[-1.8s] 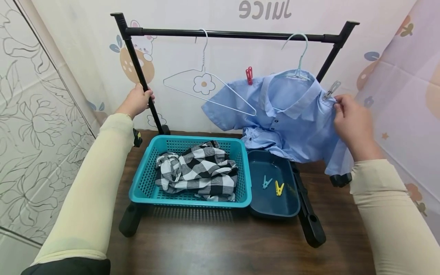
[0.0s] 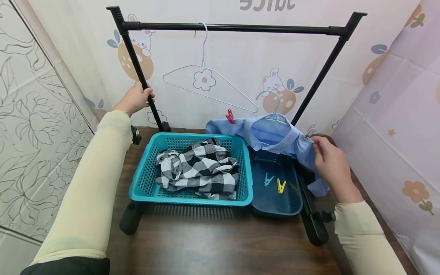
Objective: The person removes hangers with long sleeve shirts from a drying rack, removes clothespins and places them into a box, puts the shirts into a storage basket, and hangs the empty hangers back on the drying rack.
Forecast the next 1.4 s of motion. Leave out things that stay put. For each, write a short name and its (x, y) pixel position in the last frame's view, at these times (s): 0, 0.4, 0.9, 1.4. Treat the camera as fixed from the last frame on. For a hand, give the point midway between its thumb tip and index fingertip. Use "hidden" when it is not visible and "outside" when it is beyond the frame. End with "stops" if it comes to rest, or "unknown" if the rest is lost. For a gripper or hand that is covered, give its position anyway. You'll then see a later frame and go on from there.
light blue shirt: (272, 142) (265, 137) (247, 126) (229, 121)
mint green wire hanger: (275, 119) (268, 116) (264, 96) (253, 86)
red clothespin: (230, 116) (220, 114) (204, 93) (187, 81)
gray clothespin: (309, 131) (306, 129) (303, 110) (292, 104)
right hand: (321, 142) (318, 139) (313, 122) (302, 118)

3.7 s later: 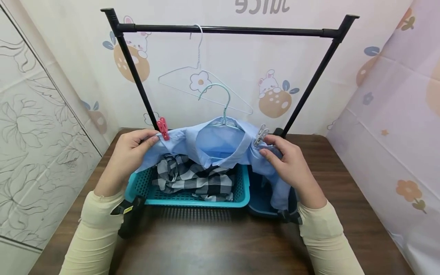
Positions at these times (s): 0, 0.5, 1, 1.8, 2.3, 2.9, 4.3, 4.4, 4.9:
light blue shirt: (217, 147) (223, 150) (223, 149) (221, 149) (213, 138) (213, 139) (203, 142) (195, 143) (244, 134)
mint green wire hanger: (223, 125) (232, 129) (232, 129) (228, 127) (213, 106) (213, 108) (218, 112) stops
red clothespin: (163, 128) (171, 131) (171, 131) (169, 130) (159, 122) stops
gray clothespin: (261, 135) (268, 140) (269, 141) (277, 140) (273, 142) (255, 185) stops
right hand: (269, 145) (275, 138) (278, 138) (286, 137) (281, 139) (275, 145) (212, 136) (202, 134) (168, 126)

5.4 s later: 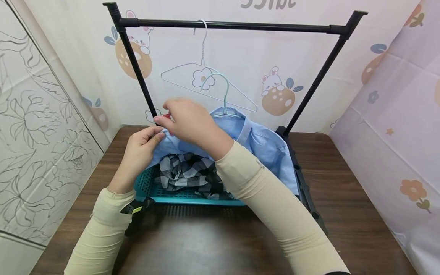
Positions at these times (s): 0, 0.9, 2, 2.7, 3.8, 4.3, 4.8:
light blue shirt: (242, 136) (241, 136) (251, 140) (211, 142) (218, 142) stops
mint green wire hanger: (225, 115) (225, 114) (224, 106) (224, 114) stops
red clothespin: (167, 117) (168, 123) (194, 126) (230, 136) (274, 146) (279, 149) (265, 197)
right hand: (167, 117) (169, 119) (196, 125) (235, 137) (282, 146) (286, 150) (291, 143)

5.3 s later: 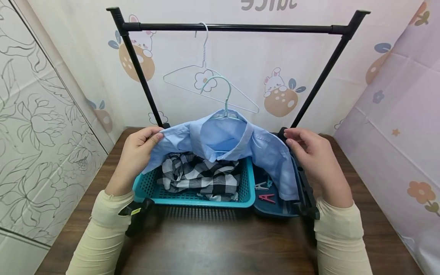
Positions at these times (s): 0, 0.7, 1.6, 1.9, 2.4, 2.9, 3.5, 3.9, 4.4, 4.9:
mint green wire hanger: (226, 116) (229, 121) (236, 117) (236, 118) (227, 122) (218, 123) (208, 129) (198, 138) stops
left hand: (170, 133) (171, 134) (165, 140) (166, 143) (174, 145) (177, 143) (185, 143) (191, 145) stops
right hand: (294, 136) (281, 148) (292, 140) (293, 138) (290, 138) (284, 138) (275, 141) (266, 144) (265, 147) (244, 166)

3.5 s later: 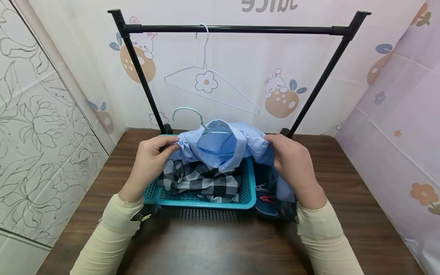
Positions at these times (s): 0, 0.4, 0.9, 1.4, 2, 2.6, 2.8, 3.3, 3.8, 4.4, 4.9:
mint green wire hanger: (208, 131) (199, 139) (196, 139) (197, 139) (200, 143) (201, 145) (201, 145) (200, 143) (196, 141) (194, 138) (193, 138)
right hand: (276, 142) (267, 145) (265, 148) (245, 168) (246, 152) (249, 152) (251, 152) (257, 151) (265, 148) (277, 142) (278, 140)

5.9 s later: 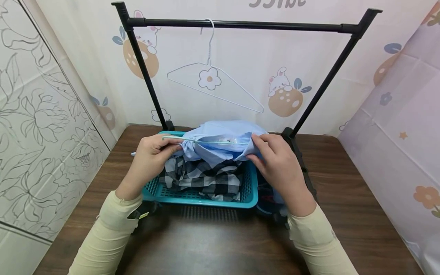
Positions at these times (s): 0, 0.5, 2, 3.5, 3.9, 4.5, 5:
mint green wire hanger: (199, 141) (194, 135) (188, 129) (185, 122) (188, 119) (195, 124) (201, 131)
left hand: (188, 145) (183, 140) (174, 134) (175, 132) (174, 130) (179, 134) (187, 140)
right hand: (257, 148) (267, 149) (279, 146) (274, 143) (264, 150) (246, 170) (239, 180)

